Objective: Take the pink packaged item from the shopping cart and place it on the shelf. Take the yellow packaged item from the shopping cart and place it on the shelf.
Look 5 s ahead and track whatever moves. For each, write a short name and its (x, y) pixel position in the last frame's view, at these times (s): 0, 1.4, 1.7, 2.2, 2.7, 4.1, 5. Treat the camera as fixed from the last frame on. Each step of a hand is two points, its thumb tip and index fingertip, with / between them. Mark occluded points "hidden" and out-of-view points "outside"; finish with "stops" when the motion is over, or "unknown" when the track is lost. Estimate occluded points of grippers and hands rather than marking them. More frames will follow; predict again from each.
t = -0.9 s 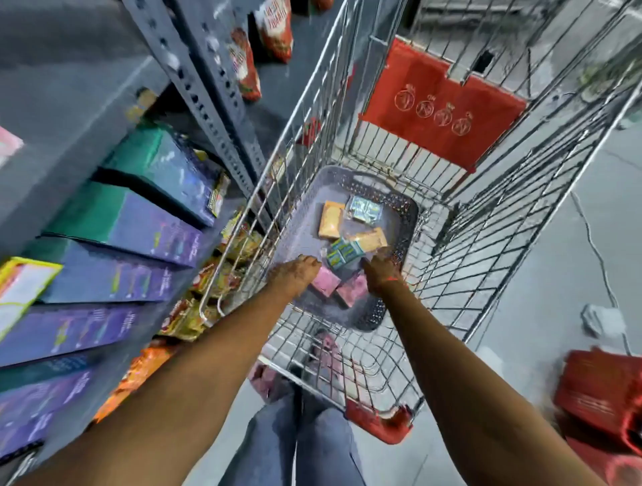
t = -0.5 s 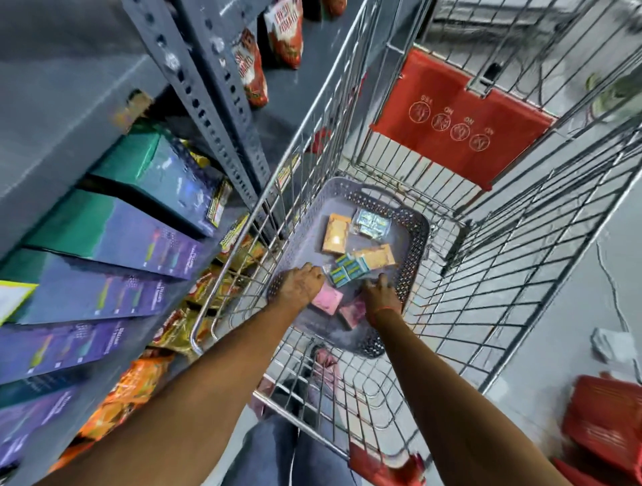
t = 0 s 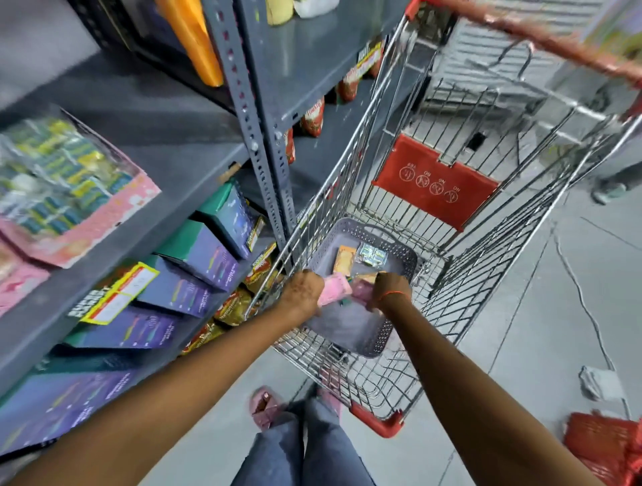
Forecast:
pink packet: (334, 290) outside outside outside outside stops
pink packet: (361, 291) outside outside outside outside stops
pale yellow packet: (344, 261) (344, 261) (344, 261) (344, 261) (344, 261) (345, 254) (170, 178)
orange-yellow packet: (367, 278) (367, 278) (367, 278) (367, 278) (367, 278) (380, 280) (246, 169)
left hand: (317, 308)/(308, 286) outside outside outside (197, 231)/(193, 206) (351, 270)/(332, 261) (191, 199)/(150, 205)
right hand: (371, 304)/(379, 286) outside/(2, 252) (16, 273)/outside (18, 265)/outside (244, 219)/(263, 181) (395, 281)/(396, 275) (226, 191)/(268, 181)

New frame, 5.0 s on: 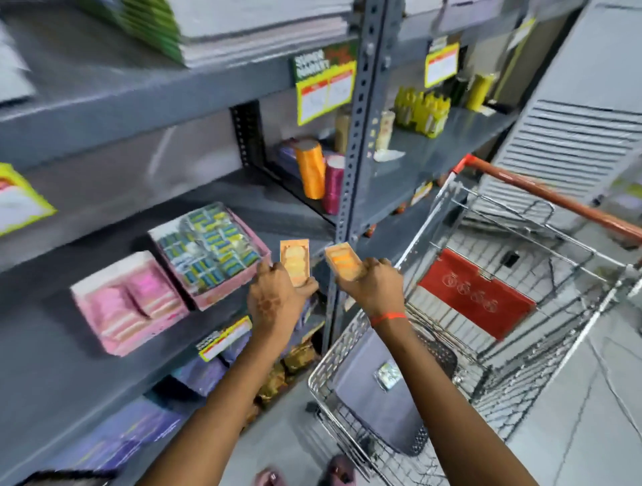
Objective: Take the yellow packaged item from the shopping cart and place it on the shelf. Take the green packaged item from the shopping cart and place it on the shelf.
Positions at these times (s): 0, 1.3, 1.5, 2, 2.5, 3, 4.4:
pale yellow packet: (295, 261) (100, 302) stops
orange-yellow packet: (344, 262) (134, 283) stops
green and blue striped packet: (392, 371) (392, 371) (392, 371) (392, 371) (392, 371) (392, 371) (365, 280)
shiny green and blue striped packet: (388, 375) (388, 375) (388, 375) (388, 375) (388, 375) (388, 375) (393, 292)
left hand: (308, 276)/(277, 276) (108, 329)/(87, 303) (109, 326)/(90, 302) (153, 289)/(143, 280) (334, 297)/(333, 281) (386, 363)/(386, 344) (364, 302)/(343, 277)
right hand: (330, 275)/(356, 272) (171, 300)/(157, 279) (168, 288)/(157, 274) (196, 279)/(187, 263) (365, 307)/(382, 285) (418, 370)/(433, 348) (390, 306)/(407, 294)

